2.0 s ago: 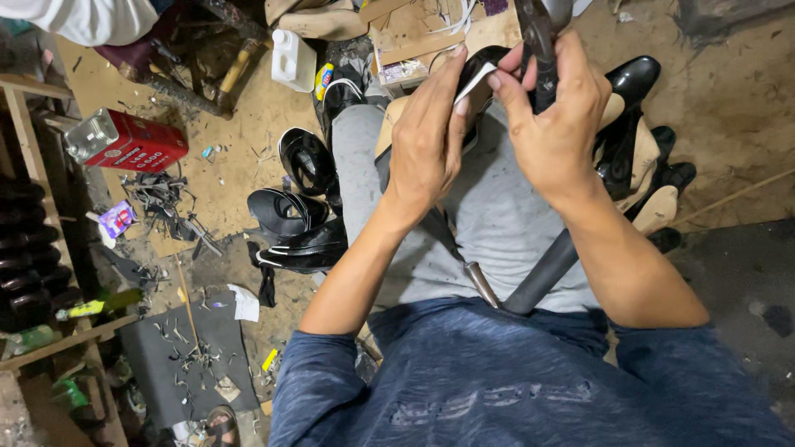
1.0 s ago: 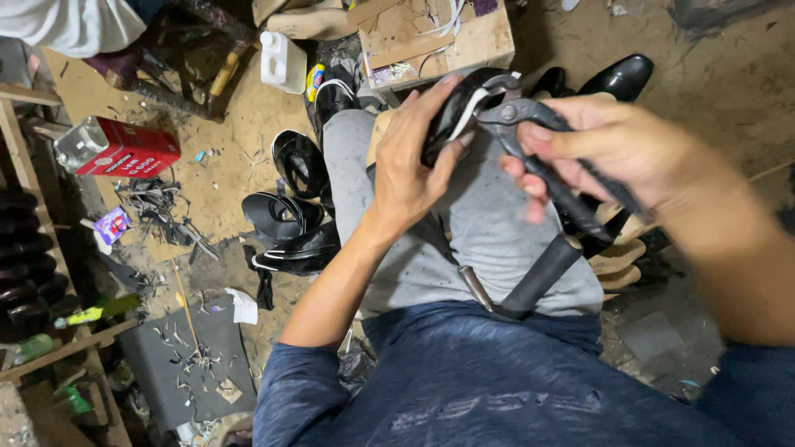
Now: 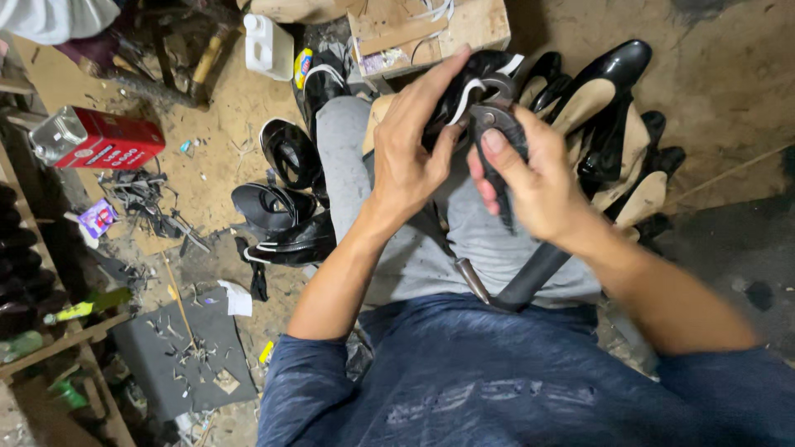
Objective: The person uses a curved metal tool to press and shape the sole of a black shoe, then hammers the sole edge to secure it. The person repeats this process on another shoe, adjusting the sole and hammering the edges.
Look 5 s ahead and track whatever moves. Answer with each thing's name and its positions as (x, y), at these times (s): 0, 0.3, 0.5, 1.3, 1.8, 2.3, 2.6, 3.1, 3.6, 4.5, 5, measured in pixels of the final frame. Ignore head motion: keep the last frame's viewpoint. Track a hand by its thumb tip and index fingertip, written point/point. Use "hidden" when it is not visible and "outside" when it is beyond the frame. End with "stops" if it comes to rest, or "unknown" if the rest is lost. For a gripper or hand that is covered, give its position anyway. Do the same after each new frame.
black shoe on a last: (455, 94) (448, 85) (450, 110) (426, 109) (441, 110) (448, 105) (428, 124) (431, 131) (435, 137) (444, 136) (434, 133)
metal lasting pincers: (497, 134) (494, 123) (547, 129) (460, 83) (483, 77) (481, 62) (472, 74) (480, 78) (486, 84) (508, 92) (449, 243)
left hand: (452, 125)/(460, 54) (453, 109)/(467, 35) (455, 114)/(473, 47) (430, 96)/(425, 16) (434, 67)/(437, 20) (440, 64)/(441, 24) (433, 62)/(436, 21) (442, 63)/(447, 27) (447, 61)/(453, 31) (451, 78)/(467, 38) (456, 45)/(470, 3)
right hand: (490, 141)/(483, 149) (475, 122)/(466, 127) (516, 130)/(519, 135) (501, 123)/(496, 99) (522, 96)/(525, 80) (524, 95)/(534, 70) (497, 94)/(504, 80) (500, 98)/(515, 80) (508, 107)/(521, 91) (500, 117)/(518, 109) (472, 257)/(479, 233)

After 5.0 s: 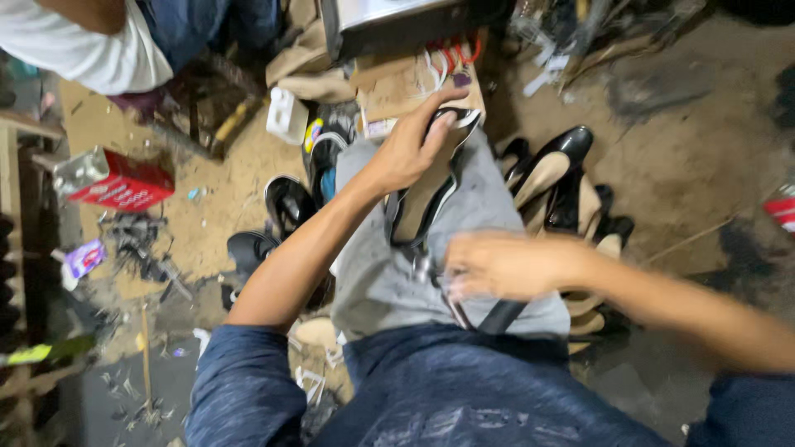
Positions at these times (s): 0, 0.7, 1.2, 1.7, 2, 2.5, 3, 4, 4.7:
black shoe on a last: (427, 184) (449, 220) (449, 229) (449, 229) (451, 227) stops
metal lasting pincers: (437, 271) (455, 319) stops
hammer with black handle: (494, 318) (591, 230) (487, 167) (576, 177) (510, 152) (483, 194) (515, 211) (492, 189) (481, 162)
left hand: (447, 120)/(457, 94) (450, 166)/(459, 144) (462, 181)/(460, 149) (457, 183)/(456, 150) (459, 180)/(458, 146) (404, 141)/(458, 138) stops
right hand: (457, 283)/(463, 267) (610, 262)/(600, 232) (485, 193)/(495, 166) (510, 191)/(516, 187) (476, 182)/(492, 182) (476, 220)/(482, 199) (491, 219)/(499, 203) (484, 213)/(503, 195) (476, 182)/(496, 181)

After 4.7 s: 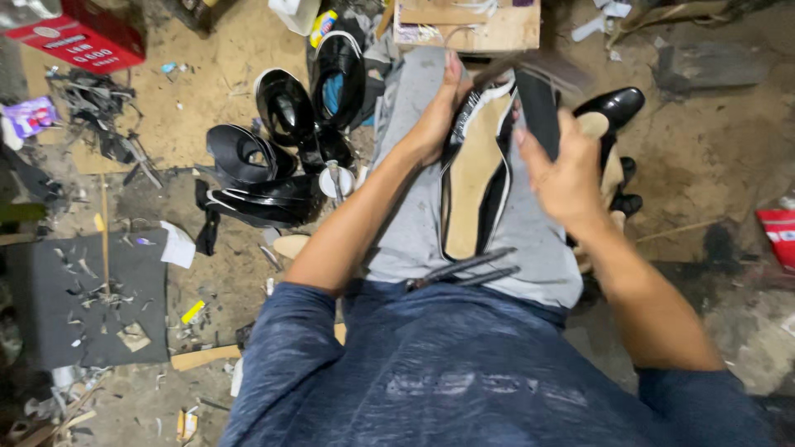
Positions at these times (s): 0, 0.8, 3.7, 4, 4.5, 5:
black shoe on a last: (475, 168) (487, 132) hidden hidden hidden hidden
black shoe on a last: hidden hidden outside (481, 115) (434, 92) (462, 167)
metal lasting pincers: (460, 271) (460, 271) (460, 271) (460, 271) (443, 270) (576, 168)
hammer with black handle: (537, 104) (568, 251) (568, 290) stops
left hand: (446, 59)/(507, 76) (496, 134)/(492, 93) (462, 97)/(476, 78) (418, 86)/(445, 52) (430, 57)/(415, 22) (449, 122)/(448, 70)
right hand: (523, 127)/(544, 131) (550, 250)/(553, 248) outside (547, 117)/(503, 106) (449, 265)/(452, 249) (529, 173)/(560, 160)

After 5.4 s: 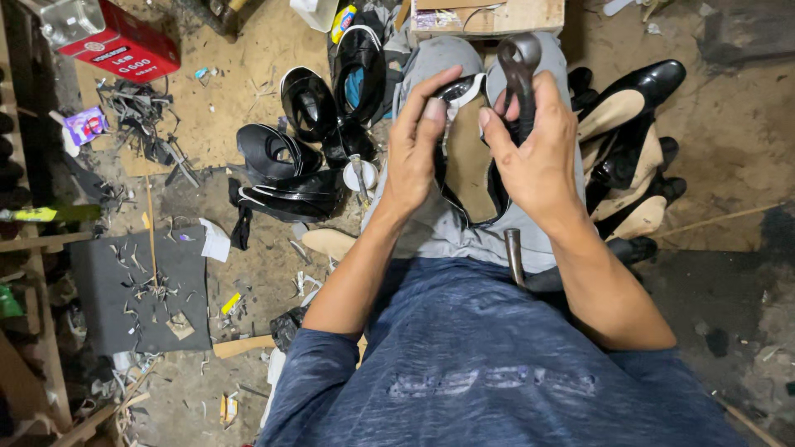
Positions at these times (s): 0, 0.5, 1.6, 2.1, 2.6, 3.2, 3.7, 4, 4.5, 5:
black shoe on a last: (465, 155) (459, 153) (466, 78) (474, 39) (478, 38) (479, 40) (474, 69) (467, 77) (468, 77) (466, 86)
metal lasting pincers: (519, 89) (499, 99) (552, 91) (530, 54) (521, 37) (520, 29) (504, 60) (504, 66) (498, 69) (492, 79)
left hand: (449, 108)/(458, 72) (456, 106)/(446, 91) (482, 92)/(489, 23) (490, 43)/outside (492, 34)/outside (495, 35)/outside (463, 29)/outside (459, 39)/outside (451, 43)/outside (442, 61)/outside
right hand: (484, 111)/(516, 108) (480, 123)/(501, 122) (543, 133)/(542, 139) (515, 82)/(513, 76) (506, 60)/(528, 52) (532, 76)/(564, 45) (544, 91)/(546, 74) (507, 98)/(540, 76) (507, 111)/(537, 87) (504, 130)/(530, 112)

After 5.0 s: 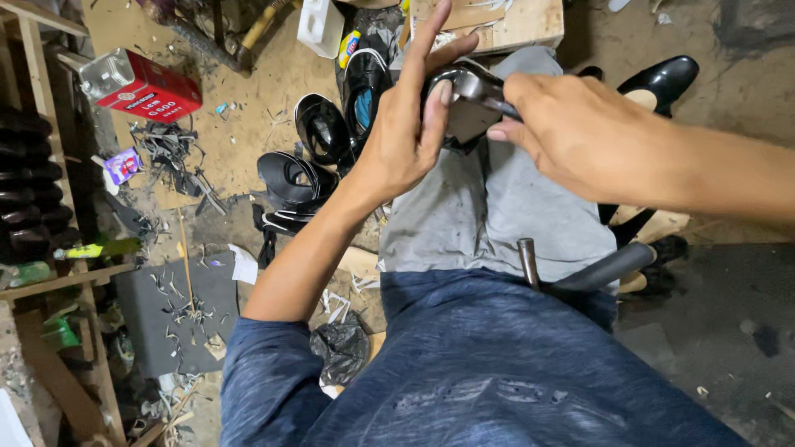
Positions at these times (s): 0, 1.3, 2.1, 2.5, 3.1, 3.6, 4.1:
black shoe on a last: (465, 109) (454, 112) (448, 123) (452, 122) (457, 121) (432, 124) (447, 135)
metal lasting pincers: (492, 97) (458, 135) (445, 161) (462, 210) (458, 167) (473, 101) (578, 100)
left hand: (440, 87)/(432, 14) (427, 116)/(417, 52) (418, 137)/(409, 82) (414, 150)/(399, 104) (409, 140)/(386, 99) (406, 135)/(398, 89) (394, 131)/(388, 88)
right hand: (509, 145)/(534, 125) (467, 160)/(484, 148) (437, 180)/(460, 171) (444, 201)/(418, 209) (442, 175)/(443, 147) (435, 145)/(461, 103) (530, 110)/(561, 90)

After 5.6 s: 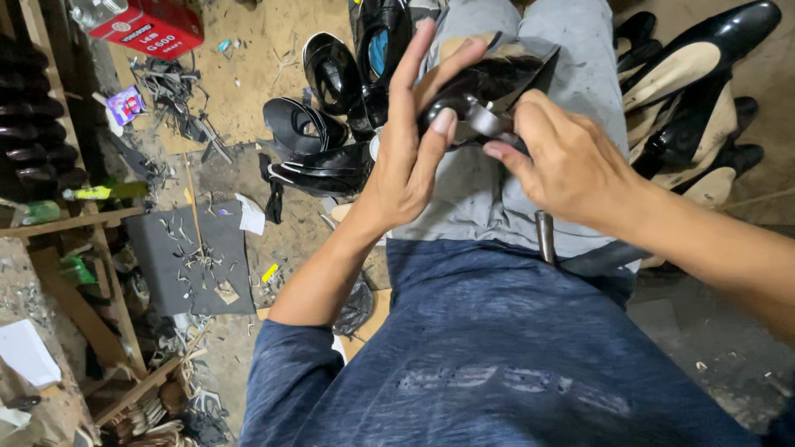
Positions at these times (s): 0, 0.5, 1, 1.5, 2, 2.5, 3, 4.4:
black shoe on a last: (489, 82) (489, 81) (482, 82) (480, 82) (469, 80) (454, 58) (525, 101) (531, 124)
metal lasting pincers: (494, 127) (483, 128) (483, 134) (477, 136) (462, 149) (474, 246) stops
hammer with black handle: (591, 260) (591, 260) (591, 260) (591, 260) (591, 260) (591, 260) (618, 241) (630, 42)
left hand: (446, 114)/(417, 39) (445, 101)/(434, 32) (439, 111)/(426, 47) (434, 120)/(422, 54) (432, 119)/(428, 78) (420, 65)/(396, 1) outside/(577, 0) outside/(569, 35)
right hand: (480, 147)/(517, 123) (466, 148)/(499, 125) (469, 150)/(501, 136) (468, 158)/(496, 145) (447, 163)/(471, 151) (510, 213)/(505, 192) (643, 265)/(636, 225) (632, 107)/(623, 109)

